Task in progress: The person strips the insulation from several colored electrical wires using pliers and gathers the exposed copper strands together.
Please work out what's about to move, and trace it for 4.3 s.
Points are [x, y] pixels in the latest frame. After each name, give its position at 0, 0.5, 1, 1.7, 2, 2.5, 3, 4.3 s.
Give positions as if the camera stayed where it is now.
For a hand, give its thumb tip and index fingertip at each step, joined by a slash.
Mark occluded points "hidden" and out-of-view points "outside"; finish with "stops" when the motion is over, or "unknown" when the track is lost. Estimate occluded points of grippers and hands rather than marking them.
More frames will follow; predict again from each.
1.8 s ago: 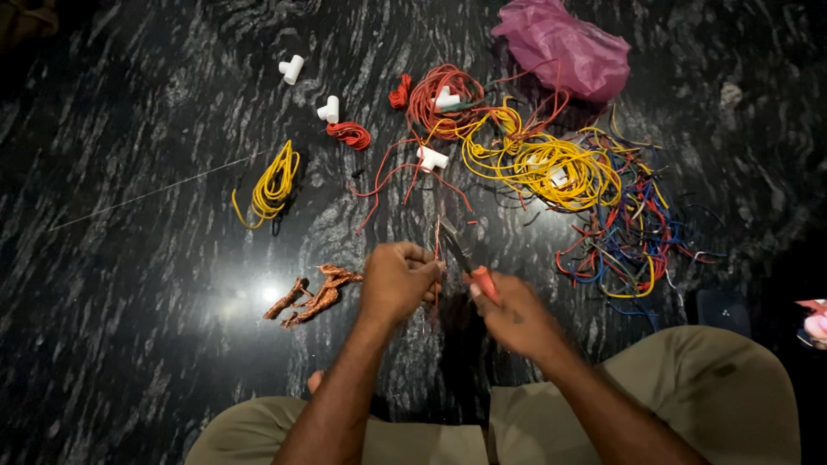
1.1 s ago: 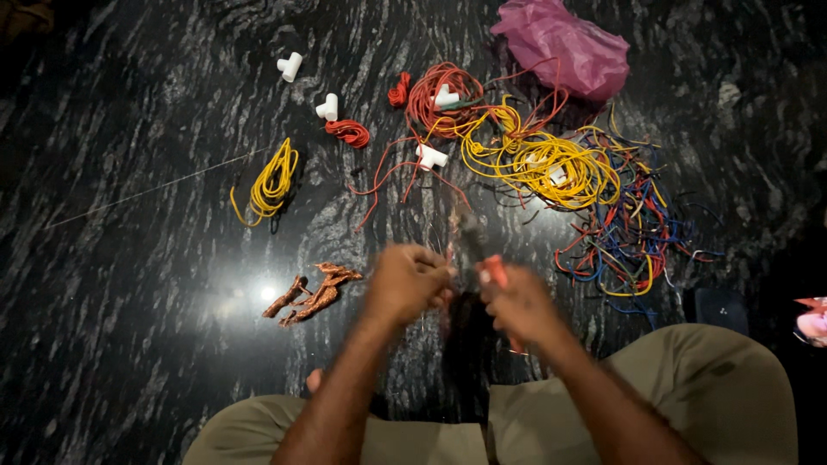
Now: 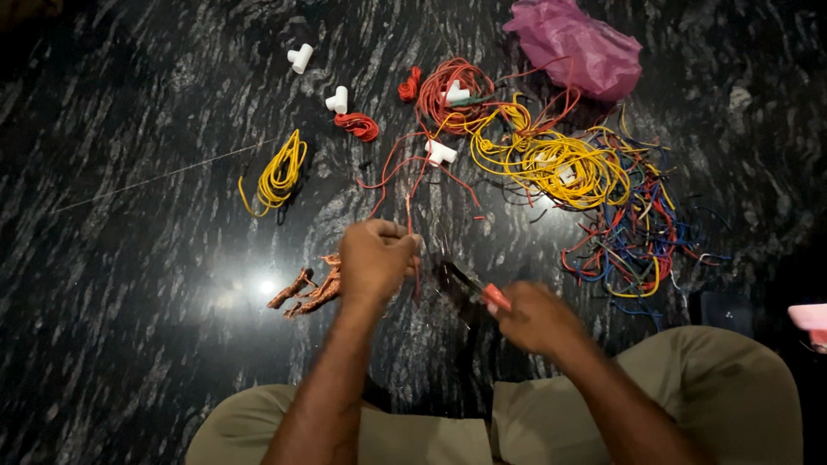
orange-handled pliers: [487, 292] [505, 277] [483, 271] [487, 276] [568, 227] [558, 274] [625, 231] [518, 267]
short red wire: [412, 239] [422, 241] [433, 256] [441, 261] [448, 273] [381, 224] [381, 225] [408, 220]
left hand: [416, 237]/[411, 237] [425, 245]/[421, 246] [435, 257]/[433, 259] [444, 266]/[440, 268] [443, 285]/[444, 291] [384, 227]/[380, 228] [381, 226]/[380, 233] [410, 222]/[405, 219]
right hand: [494, 310]/[504, 312] [509, 299]/[523, 297] [482, 291]/[475, 285] [487, 292]/[482, 281] [550, 243]/[547, 263] [560, 300]/[564, 289] [622, 252]/[621, 261] [556, 290]/[531, 258]

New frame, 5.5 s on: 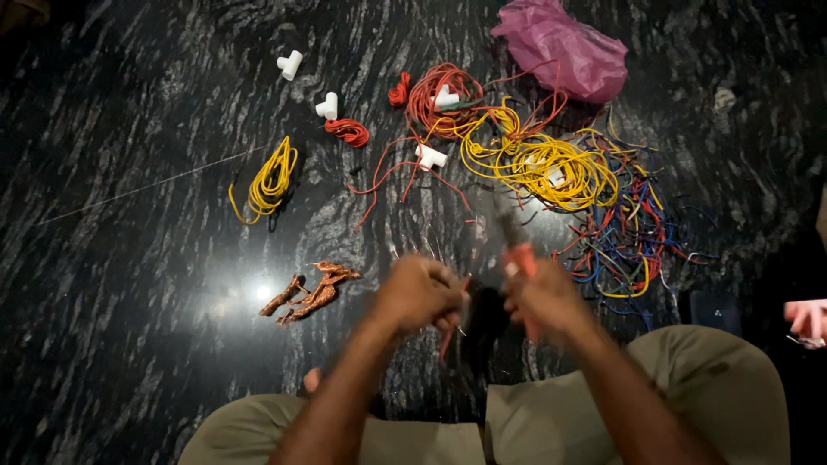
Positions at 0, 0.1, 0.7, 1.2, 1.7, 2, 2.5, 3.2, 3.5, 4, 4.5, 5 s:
orange-handled pliers: [517, 253] [542, 232] [530, 281] [494, 290] [485, 277] [484, 276] [487, 276] [489, 276] [496, 273] [497, 272] [502, 271] [534, 237]
short red wire: [459, 304] [456, 313] [367, 231] [405, 238] [419, 260] [425, 267] [428, 272] [435, 269] [442, 277] [445, 292] [449, 295] [474, 268]
left hand: [465, 295]/[462, 299] [465, 295]/[462, 297] [368, 235]/[369, 237] [404, 242]/[402, 246] [416, 259]/[414, 257] [426, 266]/[422, 266] [431, 267]/[426, 268] [438, 268]/[433, 268] [444, 274]/[442, 279] [447, 280]/[445, 283] [450, 279]/[452, 286] [473, 289]/[465, 298]
right hand: [506, 280]/[495, 263] [530, 253]/[524, 246] [538, 300]/[537, 296] [516, 306]/[517, 302] [492, 306]/[482, 293] [494, 299]/[482, 287] [488, 296]/[503, 294] [488, 291]/[498, 286] [493, 291]/[501, 286] [494, 291]/[502, 283] [499, 289]/[506, 287] [529, 256]/[531, 249]

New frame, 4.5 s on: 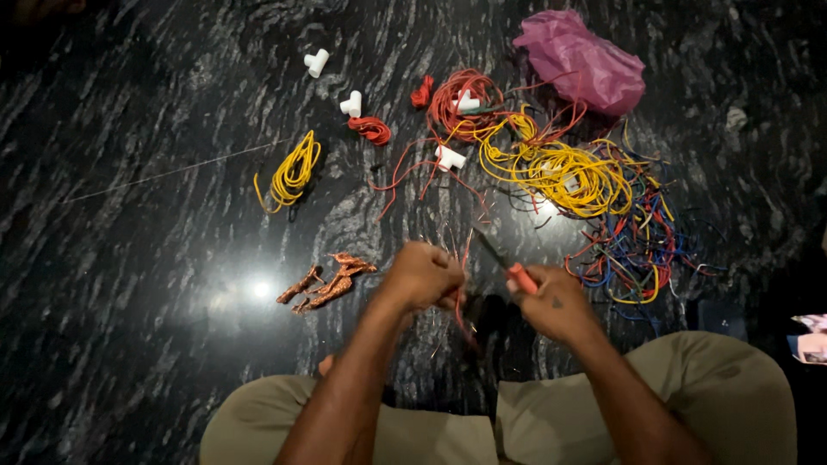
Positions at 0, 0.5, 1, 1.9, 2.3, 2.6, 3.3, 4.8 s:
orange-handled pliers: [512, 270] [549, 237] [629, 217] [493, 272] [486, 278] [490, 280] [557, 242] [555, 239]
short red wire: [460, 291] [488, 265] [513, 358] [390, 187] [431, 215] [438, 223] [395, 186] [346, 180]
left hand: [462, 275]/[463, 283] [486, 285]/[477, 293] [485, 402]/[477, 397] [399, 227]/[395, 230] [435, 265]/[429, 253] [439, 272]/[433, 259] [421, 226]/[409, 228] [380, 201]/[378, 206]
right hand: [509, 288]/[515, 286] [541, 256]/[541, 249] [608, 218]/[600, 228] [498, 296]/[506, 295] [497, 297]/[499, 282] [502, 306]/[498, 294] [548, 268]/[542, 255] [536, 267]/[571, 240]

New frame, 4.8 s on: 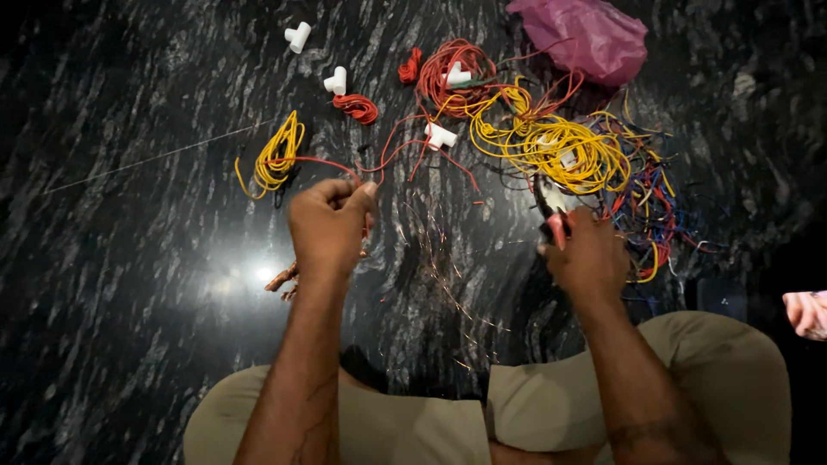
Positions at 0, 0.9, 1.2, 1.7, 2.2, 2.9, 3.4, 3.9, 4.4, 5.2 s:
orange-handled pliers: [556, 222] [561, 227] [561, 227] [561, 227] [561, 227] [565, 221] [546, 211] [567, 164] [701, 141] [700, 192]
short red wire: [336, 165] [335, 164] [338, 164] [230, 141] [435, 193] hidden hidden hidden hidden hidden
red wire piece: [417, 141] [417, 141] [417, 141] [417, 141] [417, 141] [417, 141] [394, 139] [356, 142] [364, 161] [327, 166]
long red wire: [394, 124] [394, 124] [394, 124] [394, 124] [394, 124] [394, 124] [394, 125] [389, 123] [360, 117] [353, 126]
left hand: [372, 186]/[371, 192] [372, 184]/[369, 191] [374, 188]/[372, 195] [287, 172]/[285, 171] [437, 222]/[428, 207] [374, 218]/[362, 199] [343, 160]/[339, 161] [274, 126]/[281, 122] [352, 143]/[353, 142] [232, 130]/[235, 128]
right hand: [537, 252]/[573, 222] [468, 293]/[467, 282] [481, 308]/[481, 300] [480, 285]/[483, 270] [476, 239]/[475, 231] [546, 246]/[584, 234] [567, 211]/[556, 222] [604, 186]/[599, 196] [712, 178]/[675, 177] [728, 177]/[648, 161]

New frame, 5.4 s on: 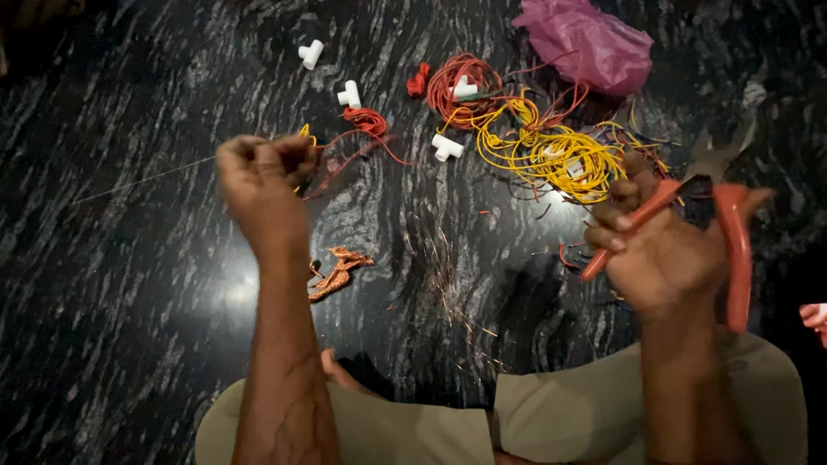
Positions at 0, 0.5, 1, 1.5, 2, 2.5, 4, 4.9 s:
orange-handled pliers: [698, 200] [610, 221] [510, 232] [474, 238] [493, 230] [466, 243] [467, 244] [482, 254]
red wire piece: [339, 165] [357, 159] [405, 167] [429, 176] [453, 192] [464, 188] [457, 194] [448, 224]
long red wire: [362, 145] [351, 157] stops
left hand: [265, 147]/[272, 146] [326, 143]/[328, 138] [393, 178]/[409, 146] [413, 182]/[381, 120] [429, 206]/[425, 199] [431, 208]/[433, 213] [433, 219]/[436, 226] [453, 233]/[443, 246]
right hand: [759, 196]/[639, 172] [645, 201]/[594, 204] [518, 263]/[492, 232] [474, 273]/[464, 271] [488, 256]/[482, 267] [471, 271]/[477, 271] [478, 269]/[480, 233] [477, 292]/[476, 287]

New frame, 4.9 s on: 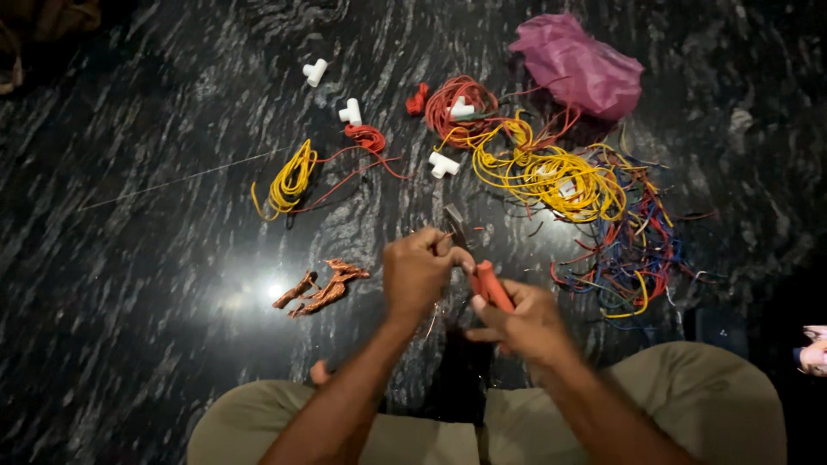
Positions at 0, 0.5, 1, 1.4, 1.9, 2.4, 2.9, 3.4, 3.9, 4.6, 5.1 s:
orange-handled pliers: [479, 266] [486, 270] [479, 266] [484, 263] [483, 269] [484, 275] [507, 272] [515, 248] [513, 249] [495, 268] [496, 269]
red wire piece: [447, 236] [461, 233] [467, 217] [482, 224] [478, 228] [467, 236] [456, 210] [469, 220] [473, 226] [453, 219] [464, 220]
left hand: [451, 245]/[441, 257] [458, 244]/[449, 251] [451, 230]/[452, 244] [453, 227]/[454, 247] [471, 261]/[432, 270] [470, 257]/[440, 269] [435, 217]/[429, 218] [432, 234]/[436, 234] [432, 235]/[437, 241] [474, 237]/[429, 253] [479, 251]/[480, 251]
right hand: [475, 304]/[474, 298] [473, 298]/[467, 293] [476, 296]/[468, 285] [486, 294]/[486, 284] [481, 299]/[478, 291] [475, 304]/[472, 301] [513, 311]/[501, 285] [546, 268]/[532, 220] [551, 268]/[529, 222] [480, 290]/[473, 294] [484, 277]/[476, 294]

